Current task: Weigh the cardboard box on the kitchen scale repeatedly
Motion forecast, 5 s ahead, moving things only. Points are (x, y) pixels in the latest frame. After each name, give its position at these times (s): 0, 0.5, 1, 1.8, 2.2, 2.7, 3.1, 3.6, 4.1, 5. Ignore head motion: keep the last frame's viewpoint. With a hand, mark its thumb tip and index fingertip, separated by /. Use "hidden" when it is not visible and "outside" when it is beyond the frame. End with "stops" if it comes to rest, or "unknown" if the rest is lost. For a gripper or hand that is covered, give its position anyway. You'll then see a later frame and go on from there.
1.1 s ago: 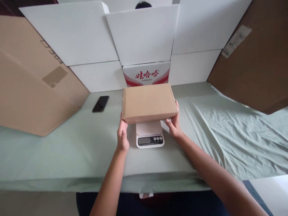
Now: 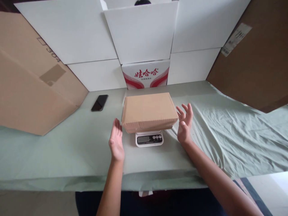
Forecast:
small brown cardboard box: (149, 112) (149, 112) (150, 112) (145, 96) (145, 96) (145, 96) (146, 93) (151, 111) stops
left hand: (109, 138)/(116, 120) (109, 138)/(116, 120) (117, 138)/(125, 122) (124, 103)/(129, 101) (116, 103)/(122, 99) (124, 103)/(129, 102) (124, 115)/(128, 106) (125, 139)/(130, 123) (124, 137)/(127, 122) (120, 138)/(123, 122)
right hand: (181, 122)/(189, 104) (181, 121)/(187, 103) (174, 124)/(176, 107) (158, 100)/(161, 90) (165, 99)/(169, 90) (158, 102)/(161, 91) (161, 112)/(170, 94) (169, 127)/(175, 110) (167, 127)/(174, 110) (174, 123)/(177, 106)

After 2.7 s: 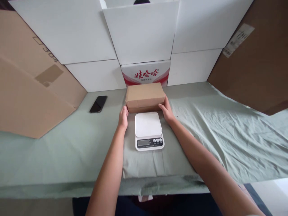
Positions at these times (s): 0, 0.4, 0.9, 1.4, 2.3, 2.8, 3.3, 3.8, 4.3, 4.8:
small brown cardboard box: (145, 98) (147, 95) (151, 113) (150, 114) (150, 114) (150, 115) (147, 93) (146, 98) stops
left hand: (123, 105)/(129, 103) (123, 118)/(128, 108) (125, 143)/(129, 126) (123, 141)/(127, 125) (119, 142)/(122, 125) (122, 143)/(127, 127) (121, 107)/(128, 102) (121, 106)/(126, 102) (124, 108)/(130, 104) (125, 108)/(129, 102)
right hand: (158, 104)/(161, 93) (161, 115)/(171, 96) (170, 131)/(177, 112) (169, 130)/(175, 112) (176, 126)/(178, 109) (174, 127)/(175, 110) (164, 100)/(168, 86) (161, 103)/(168, 91) (161, 104)/(164, 94) (160, 106)/(164, 94)

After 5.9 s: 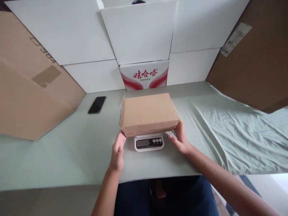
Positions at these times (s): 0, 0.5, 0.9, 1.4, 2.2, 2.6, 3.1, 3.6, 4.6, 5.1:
small brown cardboard box: (149, 115) (149, 115) (149, 112) (145, 96) (145, 97) (149, 99) (149, 114) (149, 115) (151, 103) (145, 97)
left hand: (119, 147)/(124, 130) (115, 145)/(120, 128) (116, 145)/(121, 126) (123, 105)/(128, 103) (125, 107)/(129, 103) (122, 123)/(127, 111) (121, 144)/(126, 127) (117, 143)/(119, 126) (124, 129)/(123, 114) (125, 108)/(129, 105)
right hand: (169, 136)/(173, 116) (173, 132)/(178, 112) (170, 132)/(181, 107) (158, 106)/(163, 90) (159, 108)/(164, 90) (164, 120)/(176, 98) (169, 132)/(179, 111) (173, 130)/(181, 108) (174, 119)/(182, 96) (158, 103)/(163, 91)

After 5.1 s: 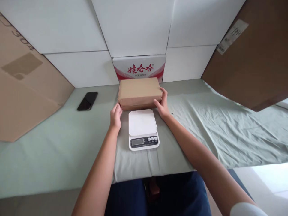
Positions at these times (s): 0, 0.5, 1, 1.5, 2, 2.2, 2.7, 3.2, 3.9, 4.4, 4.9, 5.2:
small brown cardboard box: (140, 94) (140, 95) (140, 95) (141, 91) (144, 111) (144, 112) (143, 113) (142, 113) (139, 94) stops
left hand: (119, 104)/(123, 101) (111, 102)/(114, 99) (117, 102)/(122, 101) (115, 108)/(122, 101) (112, 144)/(118, 125) (112, 145)/(118, 126) (114, 142)/(119, 126) (108, 142)/(115, 125) (114, 102)/(120, 100) (108, 103)/(118, 99) (110, 103)/(118, 99) (113, 103)/(121, 100)
right hand: (154, 100)/(160, 87) (157, 99)/(163, 88) (154, 101)/(159, 88) (156, 107)/(165, 88) (165, 133)/(172, 111) (165, 132)/(171, 110) (164, 132)/(169, 111) (171, 128)/(176, 108) (157, 99)/(159, 87) (163, 97)/(168, 87) (159, 101)/(161, 90) (158, 101)/(161, 90)

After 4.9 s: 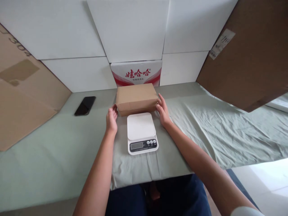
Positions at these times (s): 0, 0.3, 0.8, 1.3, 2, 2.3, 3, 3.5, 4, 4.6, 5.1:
small brown cardboard box: (137, 100) (137, 99) (137, 98) (138, 106) (140, 116) (140, 116) (140, 116) (138, 97) stops
left hand: (108, 108)/(116, 103) (111, 108)/(119, 104) (114, 108)/(119, 104) (107, 131)/(113, 117) (109, 145)/(115, 128) (106, 145)/(112, 128) (109, 145)/(115, 129) (114, 105)/(120, 102) (104, 106)/(110, 102) (108, 106)/(115, 103) (112, 107)/(118, 103)
right hand: (157, 104)/(158, 93) (156, 104)/(158, 94) (154, 106)/(155, 94) (159, 126)/(165, 106) (163, 133)/(169, 112) (166, 131)/(172, 111) (162, 130)/(167, 110) (154, 102)/(158, 89) (159, 101)/(164, 92) (157, 102)/(159, 94) unknown

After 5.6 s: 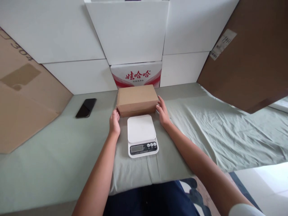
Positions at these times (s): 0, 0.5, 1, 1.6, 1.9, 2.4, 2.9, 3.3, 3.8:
small brown cardboard box: (138, 101) (137, 100) (143, 108) (138, 118) (138, 118) (139, 119) (136, 96) (137, 101) (137, 101)
left hand: (113, 109)/(118, 105) (114, 110)/(119, 106) (113, 138)/(118, 120) (110, 149)/(115, 133) (110, 149)/(115, 133) (111, 153)/(114, 134) (115, 110)/(118, 106) (115, 110)/(119, 107) (113, 111)/(118, 106)
right hand: (157, 104)/(158, 95) (153, 108)/(155, 96) (162, 128)/(167, 110) (160, 135)/(163, 115) (161, 136)/(165, 116) (165, 136)/(169, 115) (152, 106)/(158, 91) (154, 105)/(158, 94) (156, 106)/(158, 96)

